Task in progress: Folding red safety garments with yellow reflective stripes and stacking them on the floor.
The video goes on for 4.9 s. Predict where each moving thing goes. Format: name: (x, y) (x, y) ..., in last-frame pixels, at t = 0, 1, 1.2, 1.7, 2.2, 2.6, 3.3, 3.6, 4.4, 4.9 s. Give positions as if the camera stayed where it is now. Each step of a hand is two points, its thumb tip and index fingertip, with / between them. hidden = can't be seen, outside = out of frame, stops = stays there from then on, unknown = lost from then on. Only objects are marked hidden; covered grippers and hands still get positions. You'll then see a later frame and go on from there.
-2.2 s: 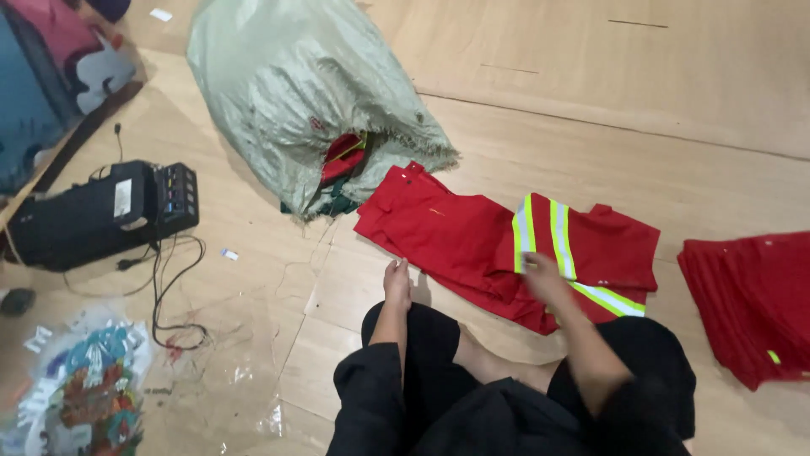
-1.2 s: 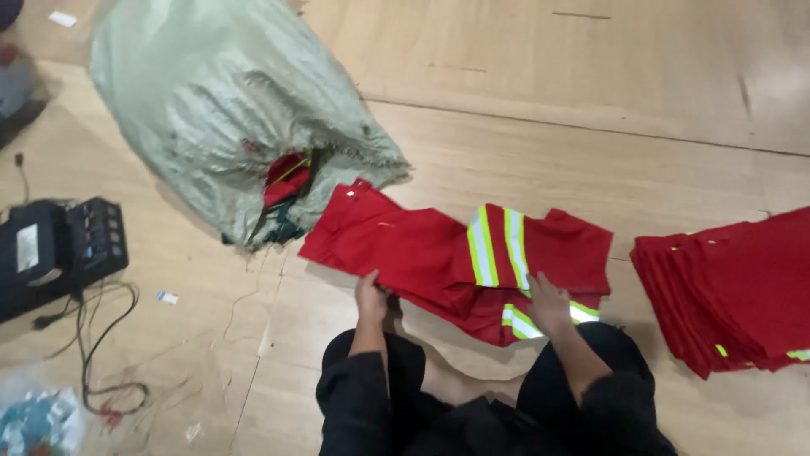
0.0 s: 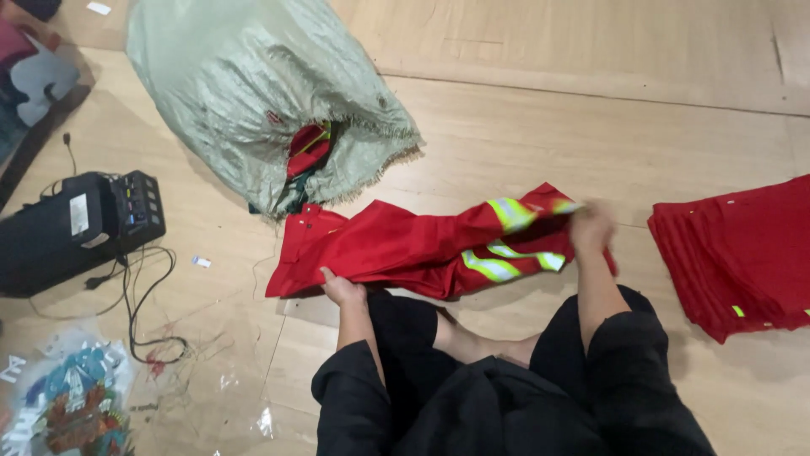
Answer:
red trousers with reflective stripes: (424, 247) (461, 247) (456, 243) (444, 251) (450, 244) (466, 202) (465, 197) (525, 199) (558, 188) (558, 186)
left hand: (321, 262)/(320, 264) (323, 255)/(320, 270) (324, 254)/(319, 268) (293, 255)/(284, 257) (247, 252)/(224, 273) (319, 210)/(306, 212) (317, 248)/(313, 259) (311, 260)/(302, 264) (404, 249)/(406, 250) (409, 249)/(402, 251)
right hand: (588, 206)/(587, 211) (616, 242)/(617, 248) (603, 239)/(614, 237) (624, 200)/(618, 194) (664, 166)/(649, 178) (582, 180)/(592, 163) (553, 207)/(560, 218) (640, 189)/(651, 179) (415, 261)/(420, 239) (433, 253)/(436, 245)

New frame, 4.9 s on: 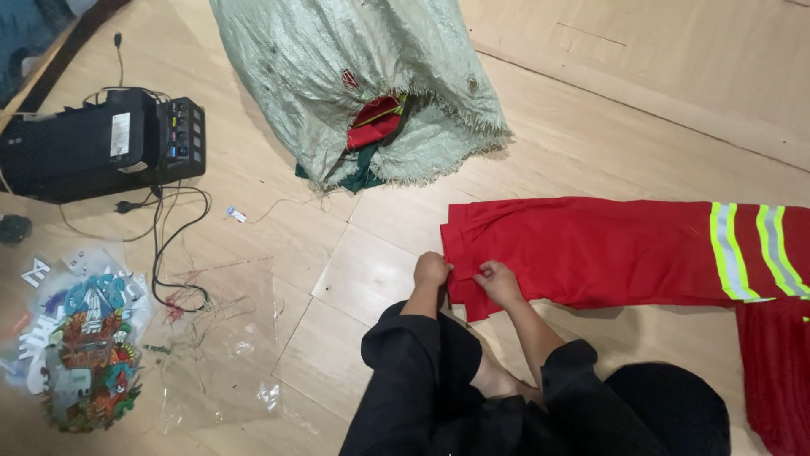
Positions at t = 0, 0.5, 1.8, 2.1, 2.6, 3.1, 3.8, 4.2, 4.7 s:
red trousers with reflective stripes: (639, 251) (635, 251) (631, 255) (632, 249) (625, 243) (638, 234) (631, 268) (625, 268) (621, 267)
left hand: (452, 267)/(443, 266) (428, 254)/(429, 253) (430, 226)/(448, 238) (438, 225)/(458, 249) (475, 280)/(452, 266) (469, 259)/(458, 246) (477, 270)/(472, 262) (469, 294)/(467, 282) (436, 283)/(422, 252)
right hand: (475, 277)/(480, 267) (453, 293)/(468, 264) (488, 254)/(489, 251) (451, 201)/(456, 204) (436, 212)/(451, 209) (502, 166)/(517, 177) (504, 231)/(495, 217) (526, 244)/(530, 228) (532, 254)/(542, 237)

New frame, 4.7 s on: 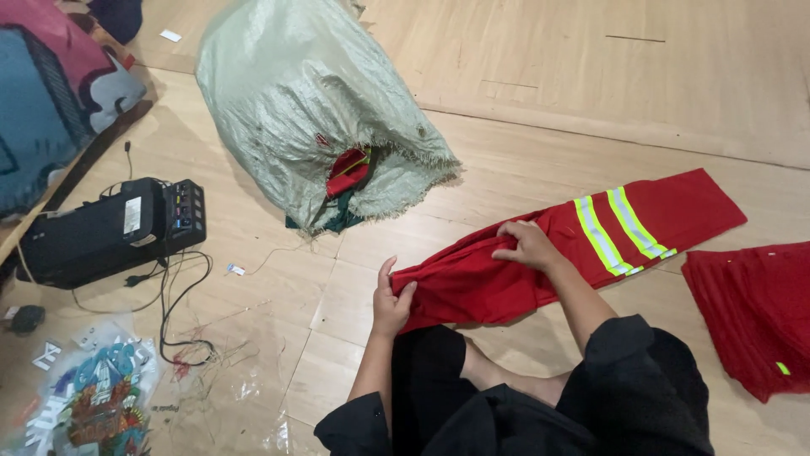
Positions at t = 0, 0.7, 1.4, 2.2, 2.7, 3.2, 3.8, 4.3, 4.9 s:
red trousers with reflective stripes: (561, 244) (560, 250) (485, 300) (451, 296) (460, 292) (451, 289) (443, 288) (448, 292) (434, 281)
left hand: (413, 286)/(396, 262) (402, 303)/(403, 301) (400, 272)/(395, 267) (338, 285)/(324, 288) (337, 288)/(326, 289) (336, 290)/(326, 290) (338, 288)/(327, 291) (336, 287)/(325, 289) (314, 285)/(299, 283)
right hand: (493, 254)/(498, 239) (479, 254)/(485, 251) (496, 286)/(515, 276) (530, 306)/(536, 299) (548, 292)/(544, 291) (506, 324)/(513, 314) (519, 299)/(523, 301) (535, 291)/(542, 292) (574, 271)/(577, 263)

